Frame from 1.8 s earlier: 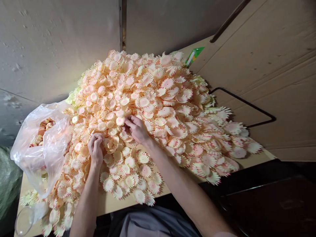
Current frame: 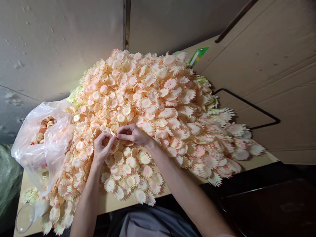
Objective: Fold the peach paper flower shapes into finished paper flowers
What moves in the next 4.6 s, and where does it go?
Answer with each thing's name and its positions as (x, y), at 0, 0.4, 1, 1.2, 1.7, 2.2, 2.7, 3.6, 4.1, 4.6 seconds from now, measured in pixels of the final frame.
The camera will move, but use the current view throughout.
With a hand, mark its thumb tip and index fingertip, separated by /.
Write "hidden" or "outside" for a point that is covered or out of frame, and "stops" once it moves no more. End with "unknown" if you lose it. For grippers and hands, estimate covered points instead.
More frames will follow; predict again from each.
small stack of peach paper flowers: (115, 134) (116, 136) (115, 135) (115, 134) (120, 123) (116, 136) (116, 135) (119, 128) (122, 127) (119, 130)
left hand: (115, 137)/(113, 140) (116, 137)/(112, 141) (113, 137)/(113, 139) (114, 138)/(113, 141) (104, 141)/(102, 145) (117, 138)/(113, 141) (115, 137)/(114, 141) (108, 134)/(108, 138) (113, 135)/(112, 141) (110, 136)/(108, 131)
right hand: (117, 138)/(117, 138) (117, 139)/(116, 139) (116, 139)/(118, 137) (116, 134)/(119, 135) (122, 121)/(125, 124) (118, 137)/(118, 138) (117, 136)/(118, 137) (121, 126)/(122, 127) (122, 124)/(125, 127) (119, 128)/(122, 129)

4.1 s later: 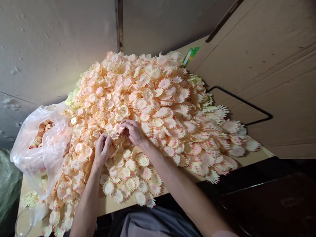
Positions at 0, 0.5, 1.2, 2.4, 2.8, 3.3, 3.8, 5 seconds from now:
small stack of peach paper flowers: (119, 128) (116, 132) (118, 122) (115, 123) (115, 123) (115, 123) (118, 124) (116, 131)
left hand: (111, 137)/(109, 143) (107, 138)/(105, 132) (107, 137)/(102, 137) (157, 206)/(153, 170) (135, 172)/(141, 161) (99, 121)/(98, 122) (117, 120)/(112, 125) (118, 135)/(116, 140)
right hand: (119, 125)/(123, 128) (116, 129)/(119, 130) (120, 121)/(122, 124) (120, 123)/(119, 124) (120, 122)/(120, 123) (121, 122)/(120, 123) (120, 123)/(120, 124) (119, 135)/(119, 136)

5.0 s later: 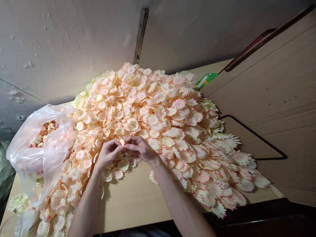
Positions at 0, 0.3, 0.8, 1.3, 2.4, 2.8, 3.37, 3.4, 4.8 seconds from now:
small stack of peach paper flowers: (122, 142) (122, 144) (126, 138) (122, 141) (120, 141) (122, 139) (123, 140) (122, 140) (127, 138)
left hand: (124, 147)/(120, 151) (122, 143)/(120, 147) (109, 137)/(109, 142) (115, 141)/(113, 142) (118, 141)/(118, 146) (109, 137)/(108, 142) (110, 138)/(109, 142) (111, 138)/(111, 143) (113, 138)/(113, 140)
right hand: (125, 147)/(125, 148) (125, 147)/(124, 149) (132, 136)/(132, 135) (123, 144)/(123, 144) (122, 144)/(122, 144) (126, 139)/(127, 141) (126, 141)/(127, 142) (125, 142)/(126, 142) (128, 139)/(131, 142)

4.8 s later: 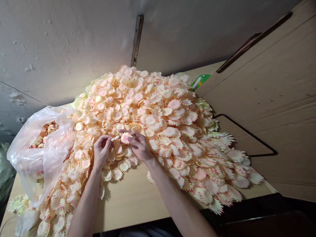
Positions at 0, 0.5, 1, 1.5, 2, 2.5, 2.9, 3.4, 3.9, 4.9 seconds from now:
small stack of peach paper flowers: (126, 138) (123, 138) (119, 140) (119, 142) (119, 142) (119, 143) (120, 141) (118, 140) (119, 141) (121, 137)
left hand: (112, 138)/(112, 140) (111, 137)/(109, 138) (117, 141)/(117, 141) (118, 142)/(116, 146) (119, 143)/(116, 146) (118, 145)/(118, 147) (113, 143)/(113, 145) (113, 143)/(112, 145) (120, 145)/(116, 143) (112, 143)/(107, 142)
right hand: (126, 139)/(130, 142) (124, 141)/(126, 140) (120, 145)/(120, 147) (119, 147)/(119, 149) (119, 147)/(120, 150) (119, 145)/(121, 151) (124, 140)/(126, 145) (123, 138)/(125, 144) (120, 143)/(122, 147) (124, 135)/(127, 142)

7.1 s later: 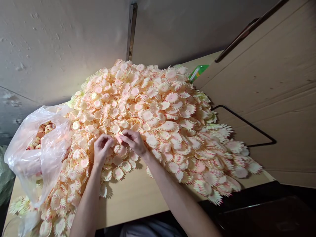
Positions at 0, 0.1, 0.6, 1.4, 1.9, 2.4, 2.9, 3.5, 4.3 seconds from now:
left hand: (112, 139)/(112, 142) (116, 140)/(115, 142) (114, 138)/(114, 142) (98, 135)/(97, 140) (116, 139)/(116, 142) (109, 136)/(109, 140) (107, 138)/(104, 137) (115, 139)/(115, 143) (110, 138)/(108, 139)
right hand: (120, 136)/(122, 142) (119, 139)/(121, 144) (118, 138)/(122, 144) (124, 131)/(127, 138) (118, 137)/(123, 143) (123, 131)/(125, 139) (123, 133)/(124, 139) (119, 138)/(122, 144) (121, 134)/(123, 139)

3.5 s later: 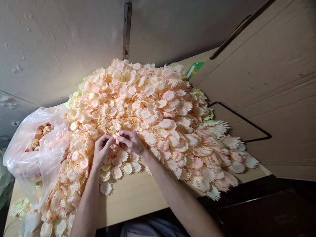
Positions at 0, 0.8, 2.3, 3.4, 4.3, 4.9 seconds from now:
small stack of peach paper flowers: (116, 138) (117, 134) (117, 138) (124, 132) (117, 138) (116, 138)
left hand: (113, 139)/(114, 143) (108, 137)/(107, 139) (116, 140)/(115, 144) (100, 136)/(100, 141) (118, 141)/(115, 145) (116, 142)/(114, 145)
right hand: (117, 137)/(121, 143) (119, 134)/(122, 138) (118, 140)/(122, 146) (125, 130)/(127, 135) (119, 140)/(121, 145) (118, 142)/(120, 145)

